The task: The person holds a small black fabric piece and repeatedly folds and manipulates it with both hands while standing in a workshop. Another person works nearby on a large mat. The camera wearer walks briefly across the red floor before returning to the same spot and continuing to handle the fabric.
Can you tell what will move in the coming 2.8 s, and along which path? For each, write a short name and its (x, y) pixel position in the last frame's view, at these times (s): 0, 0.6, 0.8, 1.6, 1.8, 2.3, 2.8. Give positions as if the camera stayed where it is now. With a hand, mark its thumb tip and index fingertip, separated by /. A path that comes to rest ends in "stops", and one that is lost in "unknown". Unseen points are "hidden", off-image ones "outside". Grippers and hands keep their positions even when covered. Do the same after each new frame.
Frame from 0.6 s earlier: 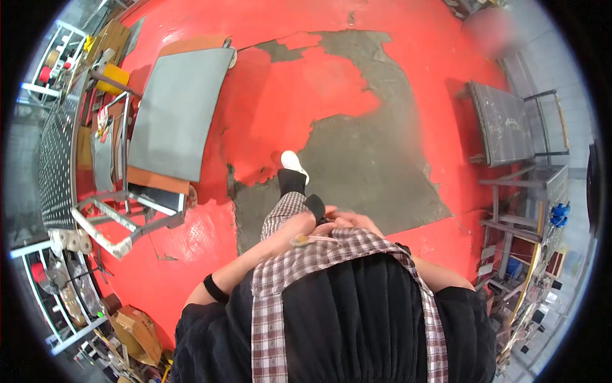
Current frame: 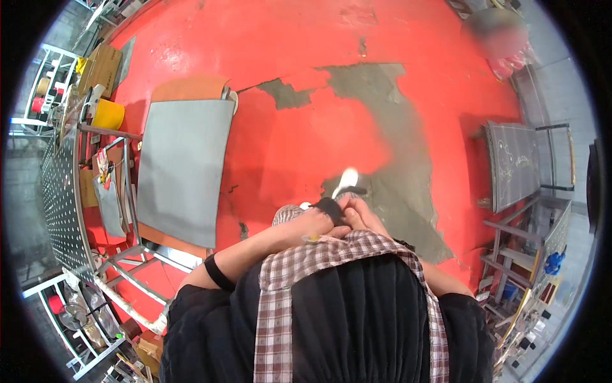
black fabric strip: (331, 208) (319, 184) stops
left hand: (345, 229)/(341, 195) (289, 97)/(291, 106) (279, 77)/(281, 86) outside outside outside outside
right hand: (349, 209)/(342, 207) (427, 112)/(427, 115) (420, 98)/(421, 101) outside outside outside outside

